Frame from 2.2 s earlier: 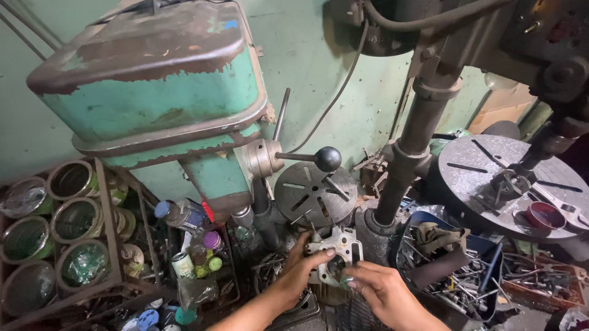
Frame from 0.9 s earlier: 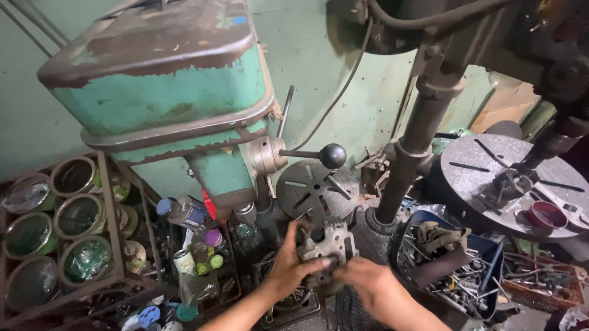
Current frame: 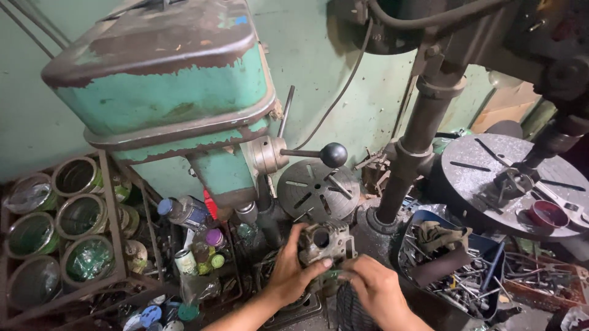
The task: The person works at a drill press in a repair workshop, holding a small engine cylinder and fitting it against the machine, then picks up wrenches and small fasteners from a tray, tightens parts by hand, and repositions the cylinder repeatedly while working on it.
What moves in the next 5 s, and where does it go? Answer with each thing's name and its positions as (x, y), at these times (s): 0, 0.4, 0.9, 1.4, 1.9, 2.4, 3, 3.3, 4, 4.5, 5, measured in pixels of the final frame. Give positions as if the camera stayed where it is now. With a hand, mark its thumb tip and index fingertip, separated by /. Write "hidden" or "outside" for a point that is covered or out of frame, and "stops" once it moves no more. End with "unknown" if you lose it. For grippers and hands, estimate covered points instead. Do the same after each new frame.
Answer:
small finned aluminium engine cylinder head: (326, 252) (326, 253) (331, 256) (329, 265) (329, 266) (327, 262) (324, 254) (320, 253) (330, 274) (330, 282) (327, 243)
crumpled green plastic scrap: (335, 275) (335, 271) (331, 266) (330, 271) (325, 260) (325, 255) (318, 248) (319, 246) hidden hidden hidden
left hand: (329, 262)/(313, 228) (330, 264)/(314, 229) (322, 254)/(309, 218) (340, 281)/(324, 233) (307, 241)/(294, 235) (311, 236)/(296, 228) (306, 230)/(291, 228) (305, 229)/(286, 230) (312, 245)/(323, 243) (312, 247)/(327, 250) (296, 226)/(308, 236)
right hand: (346, 276)/(346, 268) (344, 275)/(345, 270) (337, 271)/(361, 223) (341, 274)/(351, 244) (332, 266)/(351, 234) (337, 268)/(336, 255) (321, 292)/(324, 267) (338, 262)/(338, 255) (328, 277)/(340, 232) (328, 279)/(338, 242) (342, 230)/(335, 235)

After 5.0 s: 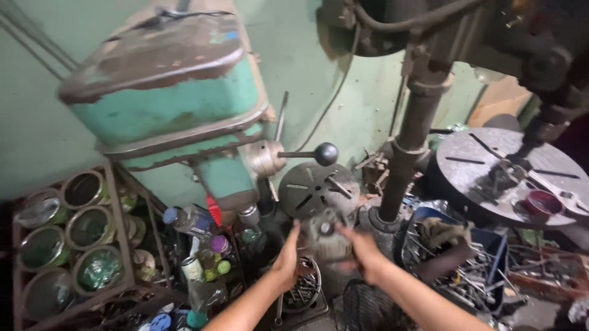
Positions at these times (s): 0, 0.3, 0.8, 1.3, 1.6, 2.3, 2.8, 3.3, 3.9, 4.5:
small finned aluminium engine cylinder head: (326, 239) (327, 190) (325, 183) stops
T-handled steel chuck key: (304, 214) (304, 214) (304, 214) (301, 205) (292, 217) (275, 217) (274, 220) (275, 223) (267, 223) (266, 220)
left hand: (295, 224)/(308, 235) (307, 291)/(308, 280) (267, 284)/(266, 275) (275, 281)/(275, 271) (265, 260)/(263, 245) (287, 232)/(242, 201) (283, 218)/(253, 198) (276, 215)/(260, 210) (272, 215)/(249, 201) (273, 223)/(241, 201)
right hand: (340, 226)/(334, 232) (334, 183)/(339, 186) (335, 172)/(351, 179) (316, 235)/(304, 210) (296, 216)/(297, 207) (275, 206)/(279, 211) (274, 207)/(275, 213) (322, 185)/(297, 194) (295, 205)/(278, 218) (277, 201)/(269, 204)

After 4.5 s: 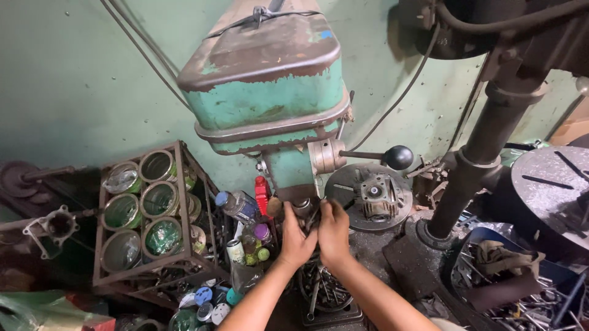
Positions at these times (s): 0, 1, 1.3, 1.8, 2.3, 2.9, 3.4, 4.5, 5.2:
small finned aluminium engine cylinder head: (376, 196) (376, 196) (376, 196) (376, 196) (376, 196) (376, 196) (376, 196) (382, 229) (378, 269)
left hand: (317, 225)/(289, 198) (306, 223)/(304, 211) (305, 224)/(304, 215) (305, 224)/(303, 213) (312, 232)/(311, 226) (322, 276)/(320, 263) (331, 234)/(325, 234) (400, 259)/(374, 211) (357, 303)/(374, 274)
right hand: (325, 203)/(316, 205) (305, 206)/(306, 183) (303, 210)/(304, 191) (297, 213)/(299, 188) (301, 213)/(305, 192) (393, 183)/(393, 188) (456, 179)/(433, 194) (391, 229)/(397, 217) (403, 269)/(373, 267)

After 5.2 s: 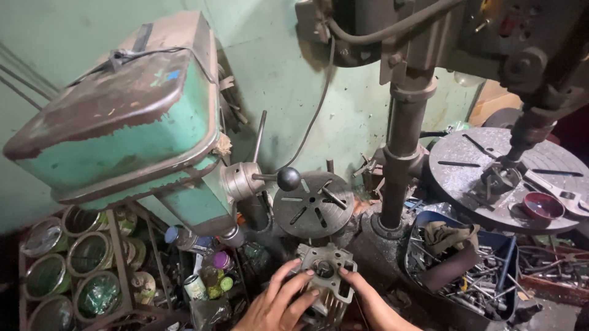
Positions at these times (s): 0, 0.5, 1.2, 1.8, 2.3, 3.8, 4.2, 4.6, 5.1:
small finned aluminium engine cylinder head: (324, 276) (319, 266) (301, 291) (295, 304) (290, 313) (285, 301) (282, 306) (290, 303) (294, 301)
left hand: (306, 317)/(313, 286) (329, 299)/(292, 238) (303, 325)/(295, 263) outside/(295, 276) outside/(293, 284) outside/(265, 276) (246, 294)/(274, 269) (264, 287)/(287, 282) (267, 286)/(294, 283)
right hand: (346, 270)/(321, 274) (329, 279)/(317, 282) (320, 304)/(307, 280) (319, 324)/(314, 299) (319, 329)/(311, 317) (332, 280)/(301, 287) (316, 320)/(316, 262) (325, 317)/(319, 268) (323, 312)/(320, 269)

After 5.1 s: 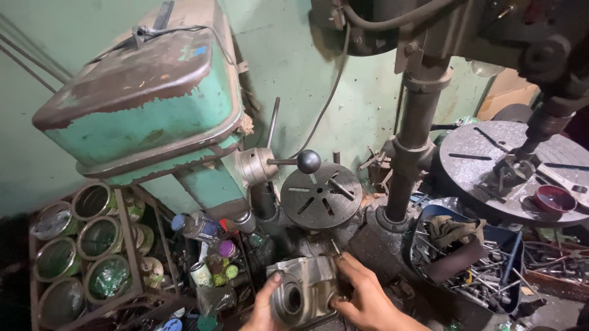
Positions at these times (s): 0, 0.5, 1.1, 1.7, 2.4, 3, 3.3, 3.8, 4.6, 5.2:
small finned aluminium engine cylinder head: (304, 291) (301, 275) (307, 274) (313, 274) (319, 230) (319, 207) (328, 197) (328, 201) (321, 197) (328, 185)
thin steel tool bit: (336, 247) (337, 245) (327, 242) (317, 239) (332, 231) (345, 208) (352, 196) (337, 184) (310, 198) hidden
left hand: (277, 274)/(303, 273) (295, 299)/(282, 250) (313, 302)/(309, 265) (310, 253)/(314, 247) (321, 223)/(301, 211) (305, 197)/(309, 200) (311, 189)/(317, 191) (313, 195)/(311, 200) (303, 208)/(294, 192) (286, 241)/(286, 220)
right hand: (334, 301)/(331, 259) (348, 296)/(331, 247) (321, 274)/(321, 260) (324, 278)/(320, 255) (330, 241)/(332, 230) (356, 207)/(356, 207) (349, 195)/(353, 196) (338, 186)/(343, 186) (318, 191)/(314, 190) (318, 187)/(321, 192)

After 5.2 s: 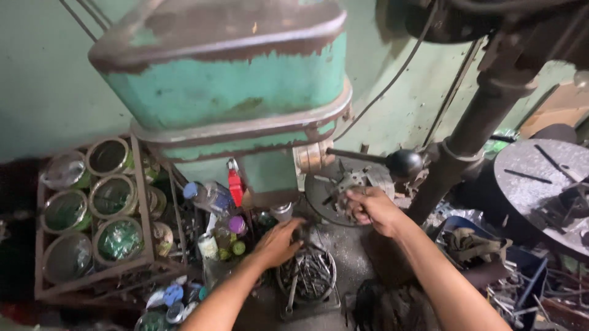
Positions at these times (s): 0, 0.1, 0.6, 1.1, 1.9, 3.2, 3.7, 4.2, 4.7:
left hand: (300, 244)/(303, 220) (298, 249)/(300, 226) (265, 286)/(267, 283) (313, 294)/(308, 291) (282, 269)/(280, 262) (272, 236)/(274, 214) (225, 195)/(224, 181) (282, 226)/(267, 190) (282, 223)/(281, 200)
right hand: (347, 192)/(350, 199) (341, 196)/(347, 195) (342, 280)/(342, 280) (409, 241)/(410, 237) (384, 205)/(395, 201) (286, 239)/(286, 233) (286, 243)/(288, 243) (283, 245)/(284, 242) (284, 242)/(285, 233)

